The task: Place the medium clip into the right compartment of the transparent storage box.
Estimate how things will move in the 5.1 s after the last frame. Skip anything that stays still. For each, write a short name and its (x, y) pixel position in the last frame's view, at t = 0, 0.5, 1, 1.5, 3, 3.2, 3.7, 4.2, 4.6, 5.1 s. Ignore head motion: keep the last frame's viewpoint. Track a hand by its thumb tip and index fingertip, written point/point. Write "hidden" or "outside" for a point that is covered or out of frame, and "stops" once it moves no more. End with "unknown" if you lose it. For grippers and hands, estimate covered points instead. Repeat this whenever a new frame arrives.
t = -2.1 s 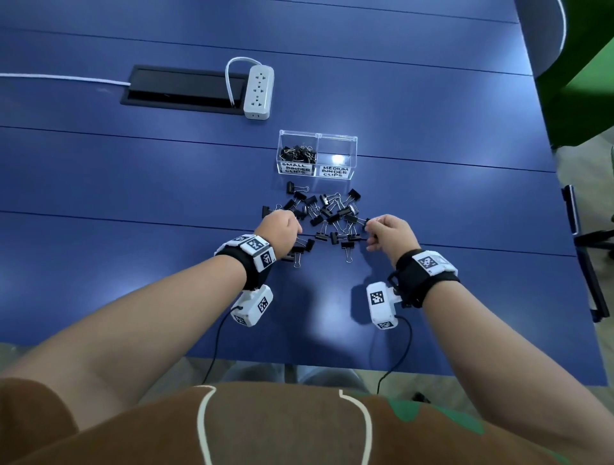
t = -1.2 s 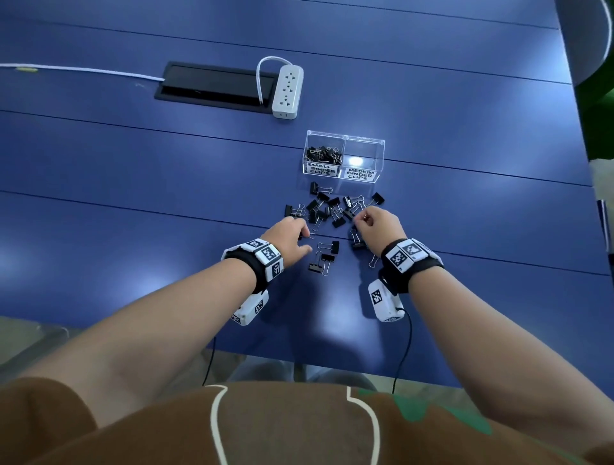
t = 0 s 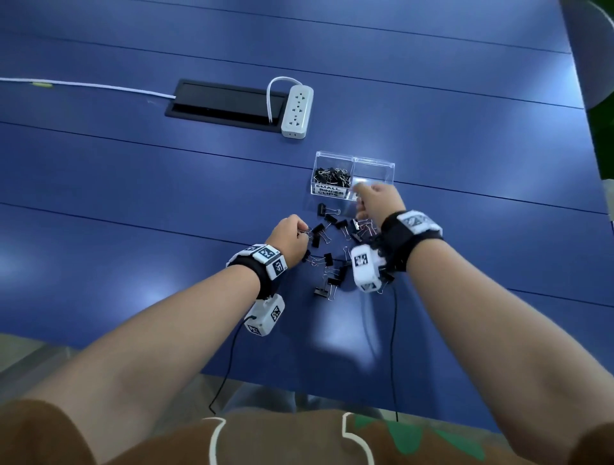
black binder clip: hidden hidden hidden hidden (348, 270) (340, 273) (350, 254) (385, 166) (369, 184) hidden
black binder clip: hidden hidden hidden hidden (309, 261) (305, 261) (302, 238) (307, 238) (309, 239) (371, 190)
black binder clip: (307, 232) (311, 181) (334, 182) hidden hidden hidden hidden hidden hidden hidden
left hand: (299, 233)/(304, 230) (307, 184)/(311, 175) (328, 183)/(335, 181) (337, 250)/(353, 241) (310, 269)/(313, 250) (308, 268)/(306, 253) (300, 245)/(301, 232) (307, 244)/(302, 234) (304, 245)/(307, 236) (370, 194)/(373, 183)
right hand: (353, 187)/(354, 201) (344, 169)/(337, 161) (397, 242)/(393, 228) (401, 250)/(391, 242) (352, 273)/(343, 265) (339, 277)/(339, 269) (355, 259)/(350, 252) (390, 166)/(385, 163) (388, 174)/(385, 178) (393, 234)/(381, 221)

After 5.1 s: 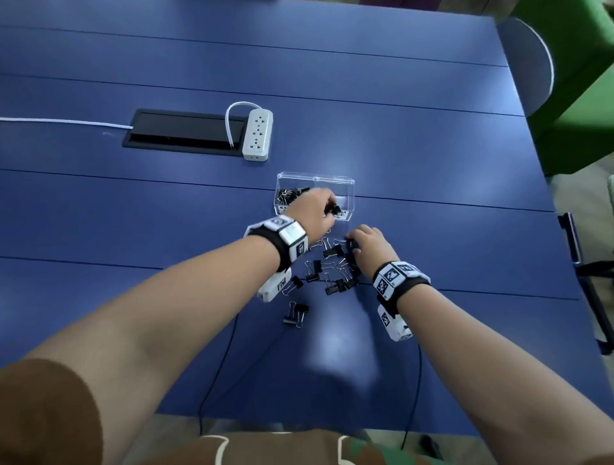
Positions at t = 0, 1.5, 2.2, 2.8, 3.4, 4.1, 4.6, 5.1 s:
black binder clip: hidden (321, 253) (333, 201) hidden hidden hidden hidden hidden
black binder clip: hidden hidden hidden (330, 261) (315, 261) (316, 206) hidden hidden
black binder clip: hidden hidden hidden (353, 279) (355, 265) (331, 199) hidden hidden
left hand: (330, 213)/(333, 202) (321, 256)/(317, 251) (330, 209)/(339, 194) (328, 275)/(332, 257) (316, 263)/(315, 259) (321, 208)/(317, 202) (332, 218)/(336, 208) (324, 257)/(323, 248)
right hand: (359, 249)/(347, 237) (347, 211)/(349, 213) (359, 269)/(348, 255) (346, 287)/(345, 278) (345, 271)/(346, 269) (348, 214)/(337, 215) (346, 289)/(341, 278) (337, 288)/(334, 284)

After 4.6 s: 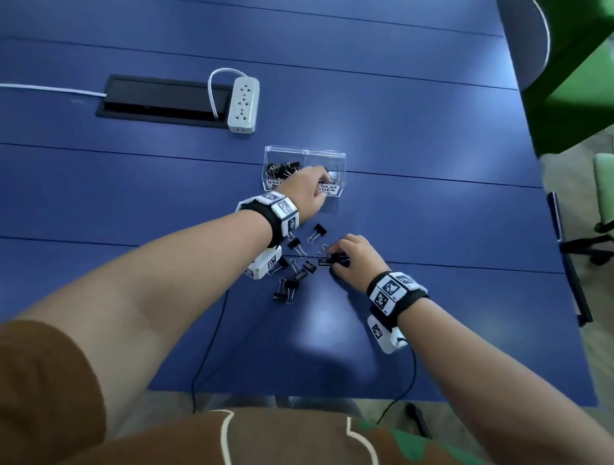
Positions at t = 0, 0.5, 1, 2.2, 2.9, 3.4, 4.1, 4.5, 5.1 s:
black binder clip: (338, 258) (324, 260) (326, 236) hidden hidden hidden hidden hidden hidden
black binder clip: (319, 230) (315, 229) hidden (323, 160) hidden hidden hidden hidden hidden
black binder clip: hidden hidden hidden (303, 271) (298, 275) (297, 276) (288, 249) (318, 197) (316, 167)
black binder clip: hidden hidden hidden hidden (283, 262) (263, 241) (259, 236) (256, 233) (298, 170)
left hand: (322, 193)/(326, 183) (315, 233)/(313, 224) (294, 219)/(299, 213) (322, 165)/(325, 152) (286, 270)/(287, 258) (265, 245)/(266, 231) (254, 237)/(250, 227) (258, 238)/(255, 231) (304, 177)/(300, 170)
right hand: (336, 265)/(332, 254) (327, 264)/(325, 260) (332, 242)/(330, 241) (319, 256)/(307, 253) (303, 276)/(292, 273) (304, 280)/(297, 274) (296, 251)/(292, 245) (312, 202)/(314, 197) (335, 184)/(329, 183)

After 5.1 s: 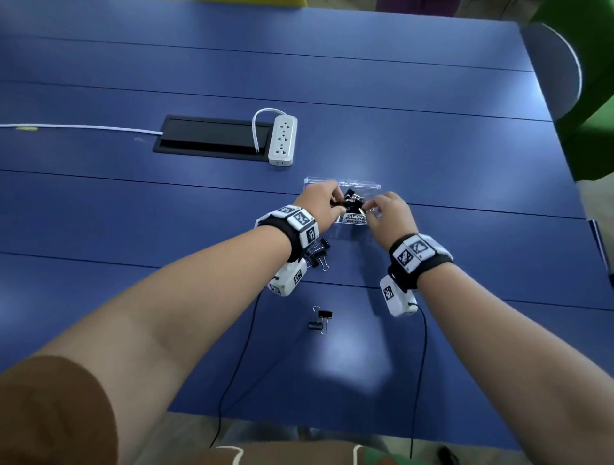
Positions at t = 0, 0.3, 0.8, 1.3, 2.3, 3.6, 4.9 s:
black binder clip: (315, 325) (315, 325) (315, 325) (324, 296) hidden hidden hidden
black binder clip: (325, 314) (325, 314) (335, 313) (347, 256) hidden hidden hidden
black binder clip: (338, 202) (361, 193) (350, 194) hidden hidden hidden hidden
black binder clip: hidden hidden hidden hidden (331, 256) (362, 195) (377, 193)
left hand: (343, 209)/(339, 202) (362, 199)/(364, 190) (322, 244)/(329, 241) (324, 303)/(323, 293) (320, 264)/(317, 255) (304, 210)/(321, 201) (319, 224)/(320, 216)
right hand: (372, 214)/(365, 213) (332, 319)/(317, 303) (334, 320)/(330, 311) (350, 259)/(343, 255) (336, 266)/(329, 258) (362, 197)/(362, 195) (369, 196)/(375, 191)

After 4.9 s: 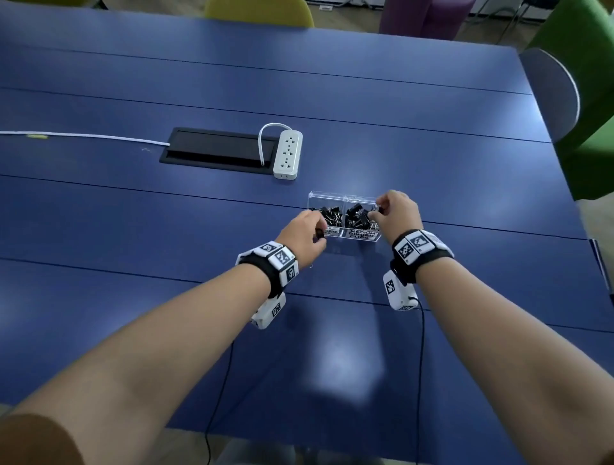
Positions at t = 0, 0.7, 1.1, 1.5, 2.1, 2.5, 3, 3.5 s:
black binder clip: (319, 234) (358, 208) hidden hidden hidden hidden hidden hidden
black binder clip: (328, 256) (328, 256) (328, 256) (333, 267) (381, 203) (373, 213) hidden hidden
black binder clip: hidden hidden (311, 258) (309, 264) (354, 209) (360, 204) hidden hidden
left hand: (323, 238)/(323, 231) (347, 217)/(356, 217) (308, 252)/(317, 249) (303, 264)/(306, 260) (349, 212)/(357, 207) (350, 203)/(358, 199) (310, 182)/(314, 190) (305, 190)/(314, 189)
right hand: (372, 212)/(378, 207) (330, 275)/(319, 250) (338, 270)/(333, 267) (334, 269)/(334, 263) (390, 206)/(382, 203) (382, 219)/(370, 208) (387, 197)/(382, 217) (383, 200)/(372, 206)

